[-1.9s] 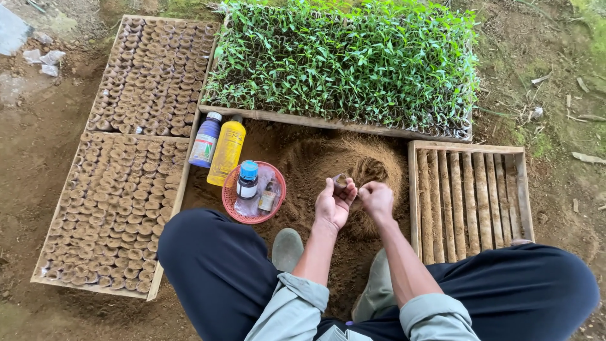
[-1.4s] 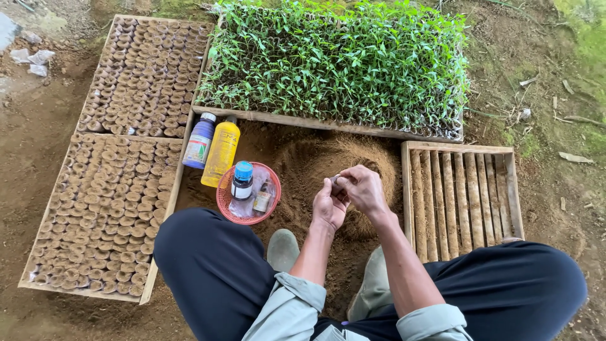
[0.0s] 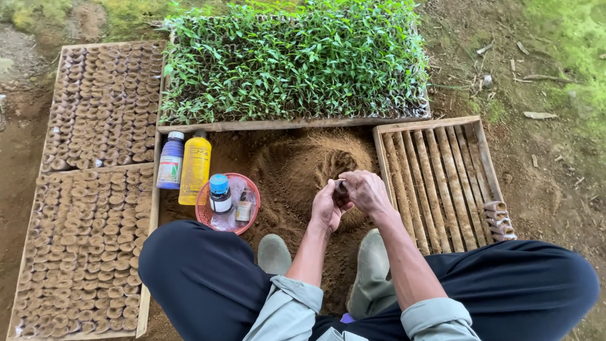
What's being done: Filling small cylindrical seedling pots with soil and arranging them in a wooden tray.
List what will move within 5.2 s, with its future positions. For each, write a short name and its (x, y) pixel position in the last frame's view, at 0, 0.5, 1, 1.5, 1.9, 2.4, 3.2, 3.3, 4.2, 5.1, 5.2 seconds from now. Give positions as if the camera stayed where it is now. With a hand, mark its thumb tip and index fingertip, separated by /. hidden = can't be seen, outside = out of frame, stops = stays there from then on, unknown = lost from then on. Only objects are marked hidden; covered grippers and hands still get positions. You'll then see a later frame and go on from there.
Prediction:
small soil-filled plastic seedling pot: (341, 191) (363, 197) (415, 203) (502, 187) (498, 182) (482, 184) (494, 179) stops
left hand: (329, 177)/(341, 185) (355, 184)/(361, 196) (408, 192)/(412, 204) (434, 201)/(431, 204) (415, 198)/(414, 200) (419, 197)/(417, 198) (370, 184)/(373, 188) (341, 175)/(349, 185) (279, 192)/(288, 196) (278, 202)/(275, 201) (278, 202)/(274, 201)
right hand: (345, 180)/(341, 179) (367, 191)/(361, 188) (426, 198)/(420, 194) (507, 187)/(503, 182) (503, 181)/(498, 179) (491, 182)/(488, 181) (398, 160)/(400, 164) (364, 164)/(365, 166) (301, 169)/(307, 170) (257, 173)/(261, 173) (260, 174)/(262, 174)

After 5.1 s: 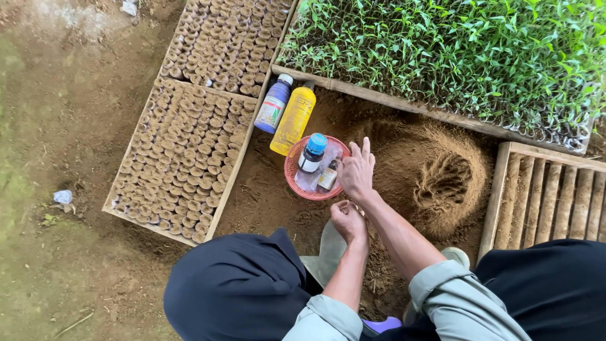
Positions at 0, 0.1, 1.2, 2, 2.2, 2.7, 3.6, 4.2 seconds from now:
small clear plastic seedling pot: hidden hidden (428, 199) (427, 206) (423, 206) (429, 211) (428, 216) (412, 208)
left hand: (351, 205)/(348, 203) (351, 206)/(347, 202) (413, 191)/(422, 198) (415, 194)/(423, 199) (410, 194)/(417, 199) (418, 198)/(425, 204) (416, 201)/(421, 208) (401, 197)/(411, 200)
right hand: (341, 166)/(344, 166) (343, 168)/(345, 168) (442, 202)/(438, 205) (444, 206)/(440, 205) (442, 207)/(439, 202) (439, 208)/(439, 202) (434, 209)/(441, 187) (426, 204)/(430, 185)

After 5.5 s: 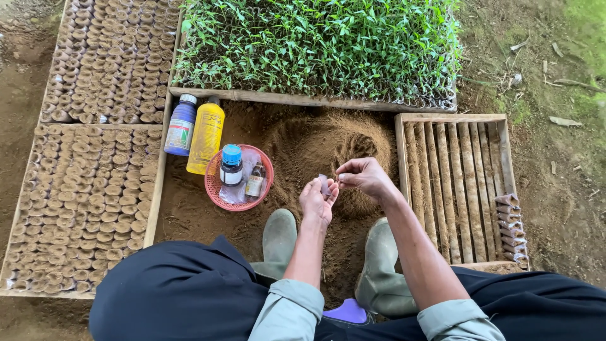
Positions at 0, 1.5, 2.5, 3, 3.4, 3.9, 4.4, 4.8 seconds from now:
left hand: (313, 179)/(319, 179) (323, 171)/(324, 178) (330, 170)/(332, 176) (327, 171)/(329, 175) (316, 173)/(327, 174) (315, 173)/(326, 171) stops
right hand: (340, 178)/(339, 171) (337, 183)/(337, 184) (337, 181)/(340, 182) (332, 179)/(336, 181) (343, 180)/(351, 174) (350, 174)/(350, 170) (336, 175)/(334, 171) (339, 174)/(335, 170)

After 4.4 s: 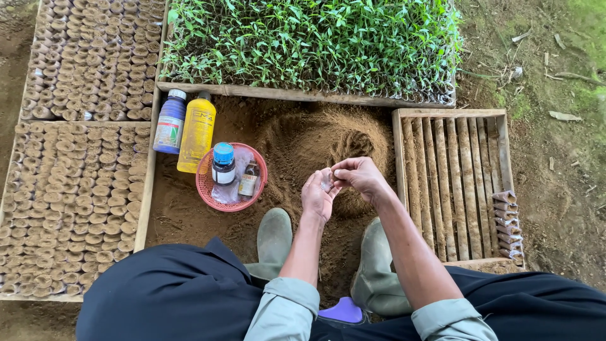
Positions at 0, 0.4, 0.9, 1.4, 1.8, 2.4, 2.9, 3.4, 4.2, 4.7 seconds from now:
left hand: (317, 169)/(326, 167) (318, 168)/(328, 166) (319, 169)/(330, 167) (320, 169)/(329, 167) (319, 169)/(330, 166) (315, 173)/(319, 177) (312, 170)/(324, 165) (309, 165)/(322, 159) stops
right hand: (336, 173)/(334, 169) (339, 172)/(335, 168) (342, 172)/(337, 167) (342, 174)/(331, 170) (341, 175)/(327, 168) (340, 176)/(341, 176) (349, 160)/(349, 155) (345, 181)/(341, 179) (343, 155)/(342, 153) (333, 165)/(329, 161)

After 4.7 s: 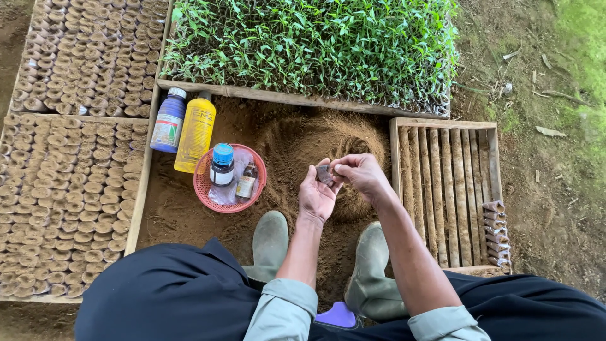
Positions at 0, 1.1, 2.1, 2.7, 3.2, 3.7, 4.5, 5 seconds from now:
left hand: (309, 164)/(324, 159) (312, 165)/(325, 160) (318, 169)/(328, 168) (311, 165)/(327, 158) (313, 167)/(328, 161) (318, 166)/(333, 162) (323, 169)/(335, 166) (325, 169)/(337, 165)
right hand: (337, 167)/(333, 163) (339, 170)/(324, 166) (334, 164)/(336, 164) (339, 184)/(336, 178) (354, 158)/(353, 154) (337, 169)/(333, 165) (345, 169)/(335, 167) (344, 172)/(333, 168)

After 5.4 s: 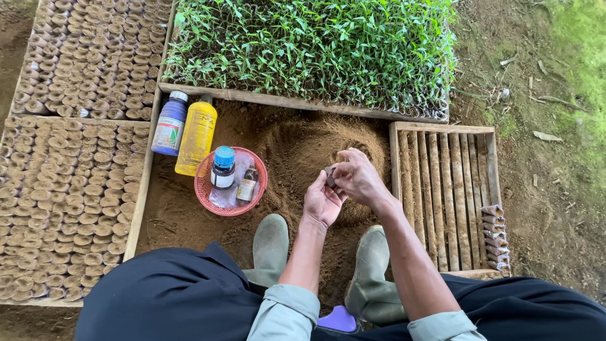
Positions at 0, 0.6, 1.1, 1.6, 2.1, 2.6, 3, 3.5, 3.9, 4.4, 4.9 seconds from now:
left hand: (322, 170)/(335, 166) (315, 170)/(324, 166) (311, 169)/(318, 162) (312, 169)/(318, 162) (314, 170)/(320, 163) (316, 167)/(327, 167) (312, 168)/(319, 164) (315, 168)/(317, 161) (317, 173)/(327, 171) (317, 171)/(328, 169) (310, 169)/(324, 167)
right hand: (339, 182)/(337, 179) (342, 166)/(339, 162) (336, 165)/(336, 163) (331, 176)/(329, 161) (332, 174)/(332, 164) (335, 167)/(334, 168) (331, 169)/(334, 173) (327, 177)/(330, 175) (330, 178)/(334, 177) (323, 191)/(328, 185) (346, 173)/(349, 161)

